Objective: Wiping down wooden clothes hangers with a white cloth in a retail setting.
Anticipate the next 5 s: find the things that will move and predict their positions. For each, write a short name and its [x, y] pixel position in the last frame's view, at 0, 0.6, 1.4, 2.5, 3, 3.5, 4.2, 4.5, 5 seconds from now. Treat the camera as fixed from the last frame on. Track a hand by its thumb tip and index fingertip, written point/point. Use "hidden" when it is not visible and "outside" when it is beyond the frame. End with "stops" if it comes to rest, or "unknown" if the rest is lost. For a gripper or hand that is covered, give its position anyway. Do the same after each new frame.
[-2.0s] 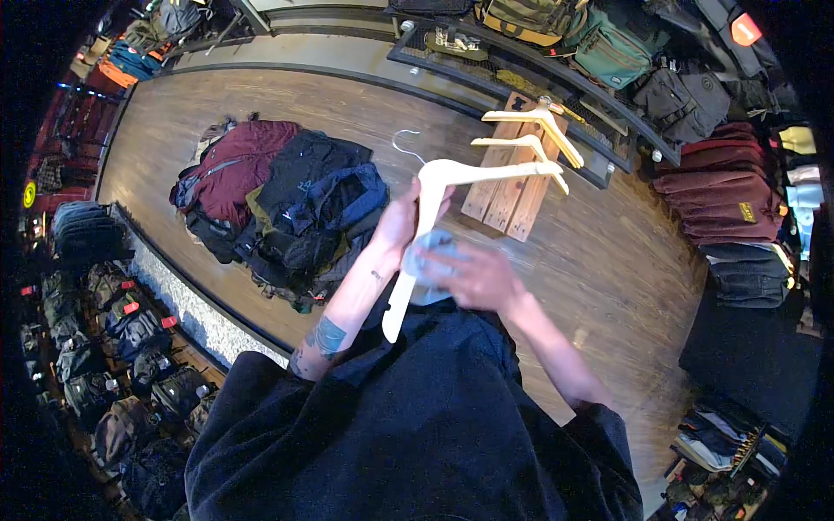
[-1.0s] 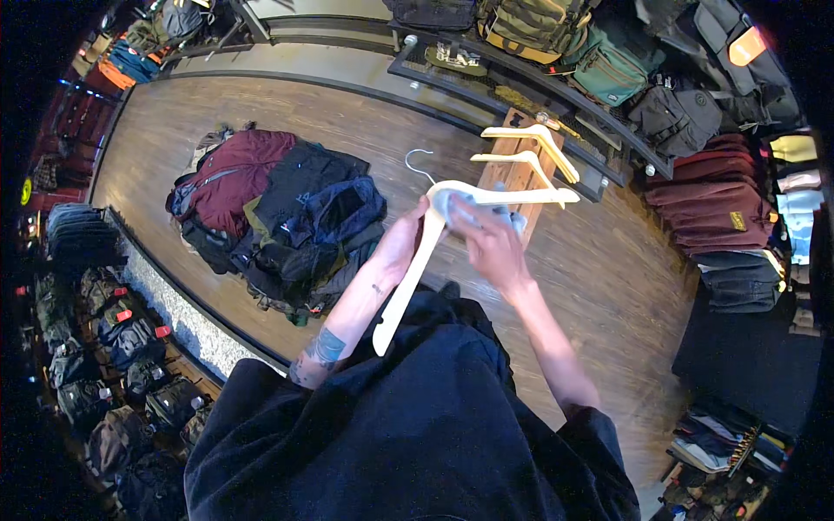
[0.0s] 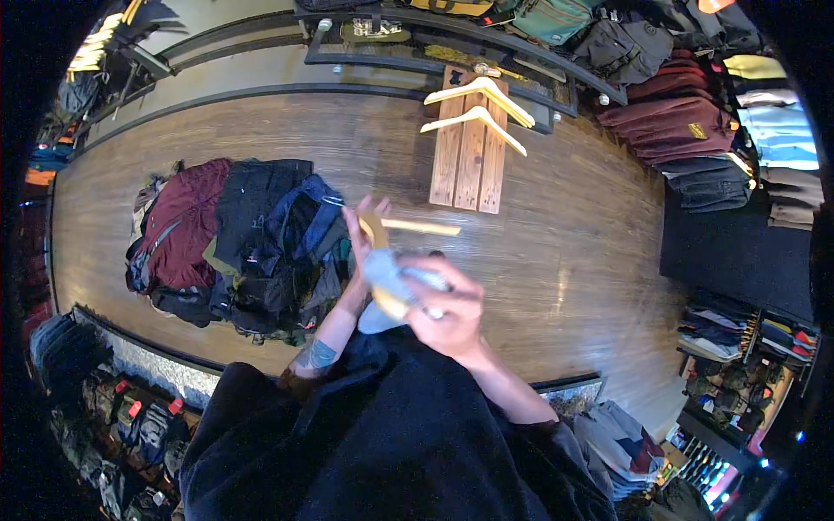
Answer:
wooden clothes hanger: [374, 228] [394, 183] [496, 183] [544, 172] [546, 179] [533, 190] [521, 187] [524, 185] [520, 201]
white cleaning cloth: [391, 287] [537, 192] [559, 167] [594, 179] [600, 190] [594, 207] [598, 198] [569, 184] [562, 171]
left hand: [353, 209]/[376, 199] [384, 187]/[390, 191] [492, 180]/[494, 183] [539, 171]/[537, 172] [548, 181]/[544, 181] [533, 191]/[527, 189] [518, 183]/[515, 181] [526, 174]/[527, 178] [522, 177]/[521, 179]
right hand: [402, 296]/[398, 280] [572, 193]/[581, 156] [556, 175]/[563, 168] [567, 182]/[573, 170] [567, 180]/[569, 177] [564, 193]/[563, 196] [564, 188]/[566, 192] [538, 205]/[549, 193] [534, 194]/[541, 181]

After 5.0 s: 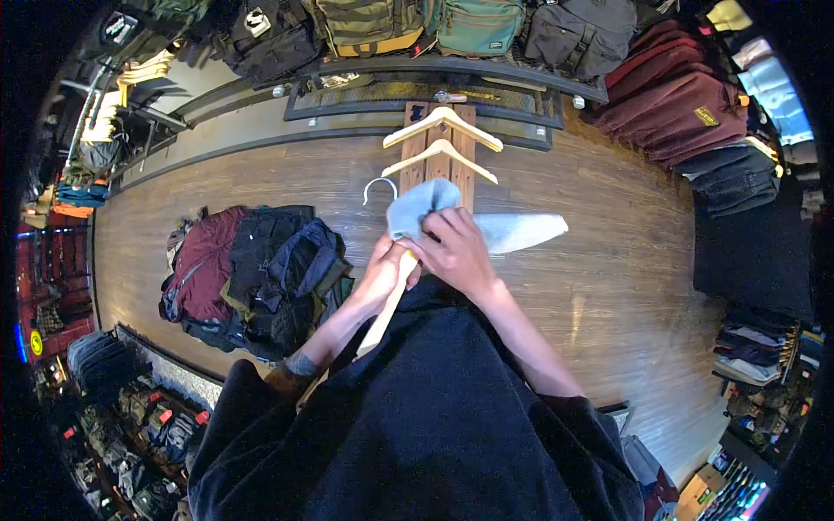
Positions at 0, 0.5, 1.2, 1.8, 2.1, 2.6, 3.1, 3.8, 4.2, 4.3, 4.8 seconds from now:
wooden clothes hanger: [409, 255] [387, 218] [402, 213] [387, 205] [407, 207] [396, 208] [412, 140] [382, 180] [367, 184] [367, 183] [348, 184]
white cleaning cloth: [450, 215] [497, 197] [520, 203] [468, 236] [478, 213] [478, 234] [512, 141] [458, 213] [417, 188] [410, 199] [354, 202]
left hand: [405, 230]/[414, 230] [371, 215]/[388, 219] [383, 213]/[394, 218] [370, 202]/[386, 202] [392, 207]/[401, 210] [380, 203]/[393, 203] [384, 138]/[423, 126] [381, 195]/[397, 173] [381, 191]/[398, 170] [358, 197]/[395, 173] [318, 211]/[358, 181]
right hand: [415, 247]/[417, 234] [474, 215]/[477, 212] [512, 201]/[507, 202] [513, 196]/[511, 188] [451, 213]/[450, 212] [517, 192]/[515, 190] [439, 144]/[431, 121] [419, 172]/[396, 150] [414, 223]/[416, 165] [418, 214]/[411, 173] [346, 228]/[336, 190]

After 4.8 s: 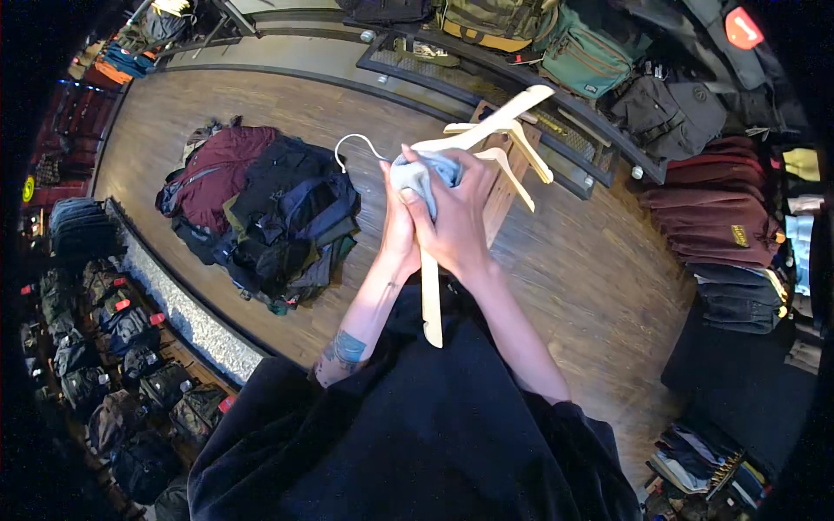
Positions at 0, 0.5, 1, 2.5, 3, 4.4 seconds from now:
wooden clothes hanger: [416, 155] [349, 138] [339, 141] [308, 146] [338, 149] [335, 153]
white cleaning cloth: [422, 177] [383, 265] [357, 181] [340, 225] [352, 203] [355, 224]
left hand: [376, 169]/[425, 156] [324, 142]/[360, 137] [318, 146]/[351, 137] [287, 153]/[316, 141] [314, 153]/[347, 146] [316, 154]/[346, 145]
right hand: [403, 198]/[409, 157] [377, 278]/[377, 251] [348, 196]/[346, 170] [338, 239]/[330, 219] [355, 216]/[335, 196] [352, 236]/[345, 215]

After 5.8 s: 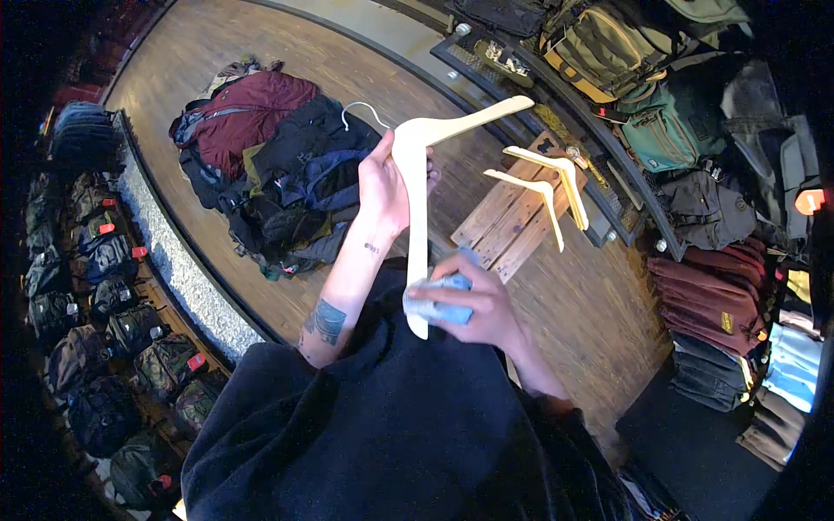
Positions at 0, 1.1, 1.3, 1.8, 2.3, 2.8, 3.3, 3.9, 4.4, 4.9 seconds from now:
wooden clothes hanger: [412, 138] [447, 155] [464, 191] [403, 136] [477, 188] [417, 141] [454, 177] [453, 153] [513, 188] [530, 221]
white cleaning cloth: [440, 300] [450, 264] [489, 195] [431, 318] [510, 198] [442, 301] [477, 198] [437, 286] [509, 320] [552, 292]
left hand: [388, 132]/[424, 133] [420, 146]/[460, 156] [442, 170]/[480, 177] [380, 130]/[419, 132] [455, 171]/[494, 179] [393, 135]/[431, 137] [437, 164]/[473, 171] [434, 140]/[464, 154] [511, 173]/[506, 184] [541, 210]/[531, 214]
right hand: [427, 316]/[413, 294] [438, 276]/[431, 255] [476, 203]/[482, 181] [423, 323]/[409, 312] [496, 202]/[501, 180] [428, 311]/[419, 296] [460, 204]/[463, 184] [424, 294]/[423, 275] [513, 309]/[518, 306] [541, 286]/[546, 276]

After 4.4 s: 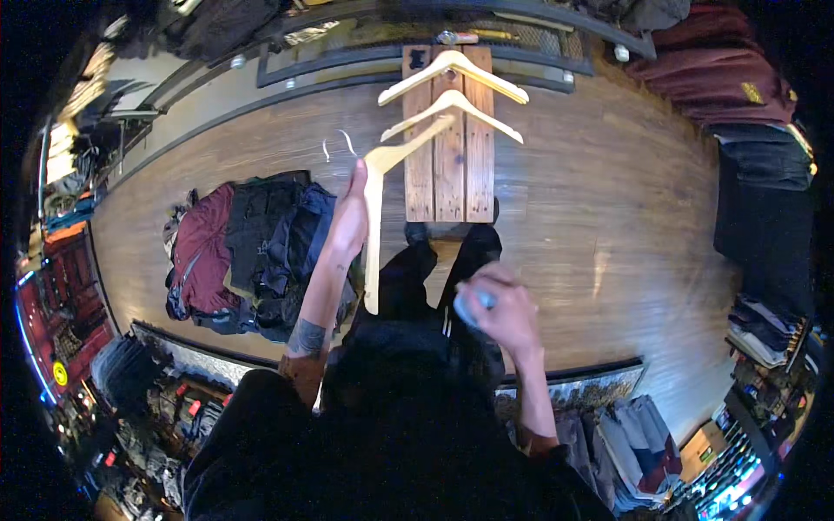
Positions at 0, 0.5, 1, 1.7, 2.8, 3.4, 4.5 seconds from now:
wooden clothes hanger: [379, 162] [456, 144] [453, 105] [451, 99] [443, 98] [448, 99] [450, 99]
white cleaning cloth: [470, 305] [534, 201] [537, 135] [520, 134] [514, 133] [531, 138] [532, 133]
left hand: [355, 159]/[375, 160] [442, 140]/[440, 149] [451, 123]/[435, 105] [442, 118]/[433, 107] [437, 116]/[427, 106] [429, 117]/[426, 107] [432, 121]/[428, 110]
right hand: [466, 292]/[474, 279] [515, 206]/[516, 188] [513, 147]/[514, 137] [502, 138]/[503, 128] [498, 136]/[500, 127] [499, 141]/[502, 136] [495, 141]/[501, 134]

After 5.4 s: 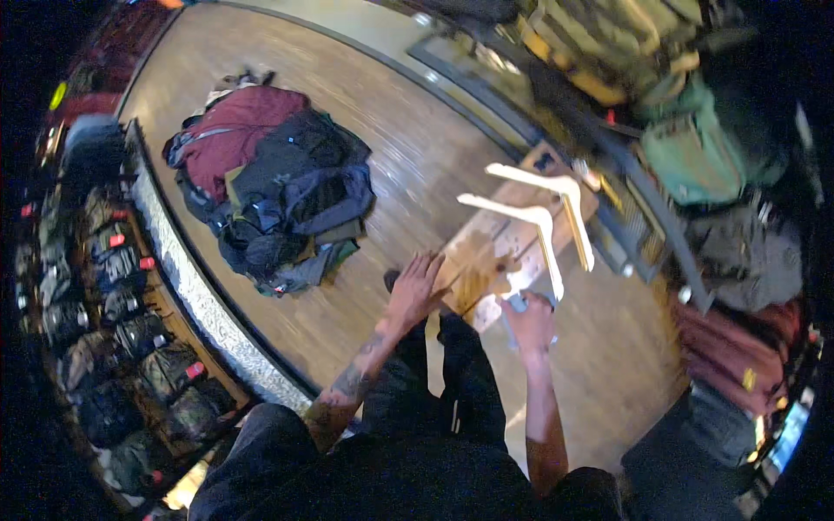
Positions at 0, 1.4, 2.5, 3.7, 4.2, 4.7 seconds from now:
white cleaning cloth: [524, 306] [320, 160] [343, 60] outside outside outside
left hand: [446, 289]/[440, 253] [229, 221]/[218, 211] [257, 58]/[249, 56] [245, 12]/[240, 10] [238, 17]/[232, 17] [240, 18]/[233, 15]
right hand: [504, 302]/[523, 294] [303, 138]/[319, 130] [333, 31]/[338, 33] outside outside outside

